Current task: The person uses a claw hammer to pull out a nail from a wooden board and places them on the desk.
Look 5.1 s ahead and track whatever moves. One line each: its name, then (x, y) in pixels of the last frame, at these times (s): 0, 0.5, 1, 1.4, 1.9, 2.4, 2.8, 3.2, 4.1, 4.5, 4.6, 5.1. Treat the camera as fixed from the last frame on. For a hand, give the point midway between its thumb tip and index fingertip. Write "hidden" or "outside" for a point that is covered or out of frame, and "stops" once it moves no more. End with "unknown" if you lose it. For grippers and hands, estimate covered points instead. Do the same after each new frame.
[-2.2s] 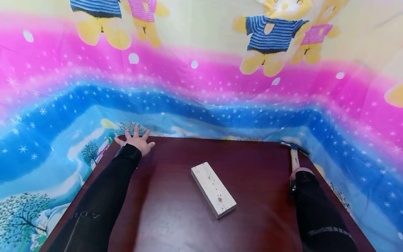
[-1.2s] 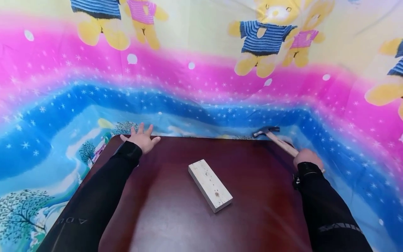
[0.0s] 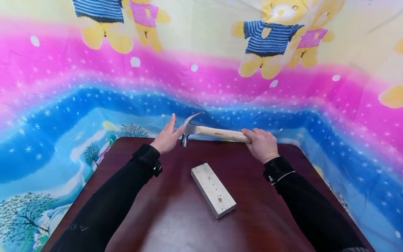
claw hammer with wooden handle: (222, 134) (217, 140) (222, 129) (228, 123) (233, 122) (240, 123) (241, 127) (239, 129) (219, 154) (209, 154) (207, 152) (206, 148)
left hand: (180, 120) (189, 135) (183, 127) (185, 124) (188, 125) (196, 134) (204, 146) (204, 158) (200, 179) stops
right hand: (245, 136) (240, 137) (263, 123) (261, 114) (272, 102) (272, 96) (268, 101) (252, 101) (204, 121) (191, 120) (190, 119) (191, 114)

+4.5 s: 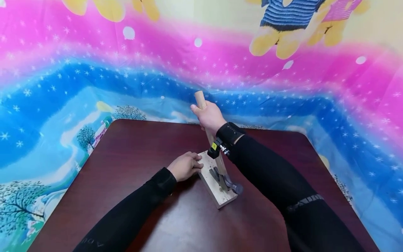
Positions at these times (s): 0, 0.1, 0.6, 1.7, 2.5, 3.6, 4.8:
claw hammer with wooden handle: (213, 145) (211, 142) (210, 137) (213, 139) (212, 139) (217, 140) (233, 147)
right hand: (194, 107) (193, 105) (194, 99) (196, 103) (195, 103) (202, 105) (231, 117)

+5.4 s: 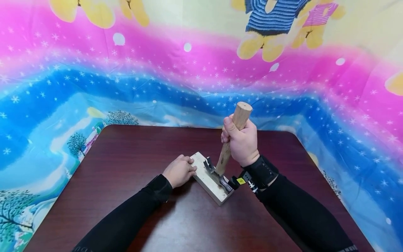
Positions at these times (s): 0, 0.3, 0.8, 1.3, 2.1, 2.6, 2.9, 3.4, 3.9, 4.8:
claw hammer with wooden handle: (228, 146) (230, 147) (235, 150) (245, 156) (255, 144) (260, 144) (257, 144) (256, 144) (255, 144) (258, 148)
small metal nail: (208, 161) (208, 161) (209, 163) (210, 166) (208, 154) (215, 155) (212, 155) (209, 155) (208, 157) (195, 149)
left hand: (197, 172) (197, 172) (196, 172) (197, 172) (197, 171) (202, 148) (211, 140) (213, 157) (211, 162) (195, 151)
right hand: (227, 120) (229, 123) (237, 130) (258, 134) (282, 116) (282, 117) (278, 117) (279, 117) (276, 117) (271, 121)

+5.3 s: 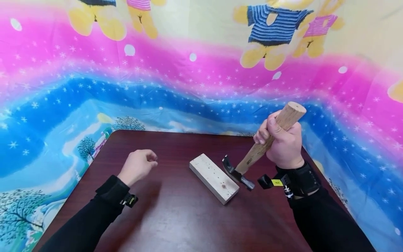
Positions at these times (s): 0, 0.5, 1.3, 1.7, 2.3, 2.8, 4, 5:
claw hammer with wooden handle: (259, 149) (259, 149) (257, 152) (257, 151) (253, 152) (244, 153) (239, 150) (203, 155)
small metal nail: (154, 161) (135, 192) (131, 216) (130, 220) (128, 225) hidden hidden hidden
left hand: (157, 163) (139, 192) (129, 223) (133, 219) (160, 144) (229, 153) (233, 161) (202, 160)
right hand: (270, 123) (269, 123) (267, 126) (265, 126) (260, 126) (250, 127) (241, 123) (261, 107)

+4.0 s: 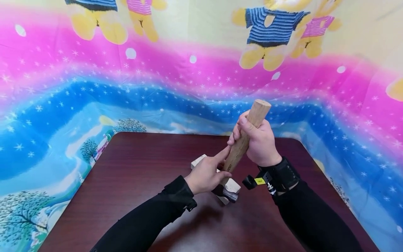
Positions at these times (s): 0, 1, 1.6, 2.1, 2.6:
claw hammer with wooden handle: (239, 149) (204, 155) (178, 170) (172, 187) hidden
left hand: (233, 160) (203, 160) (178, 170) (173, 187) unknown
right hand: (240, 122) (260, 107) (271, 111) (267, 120) unknown

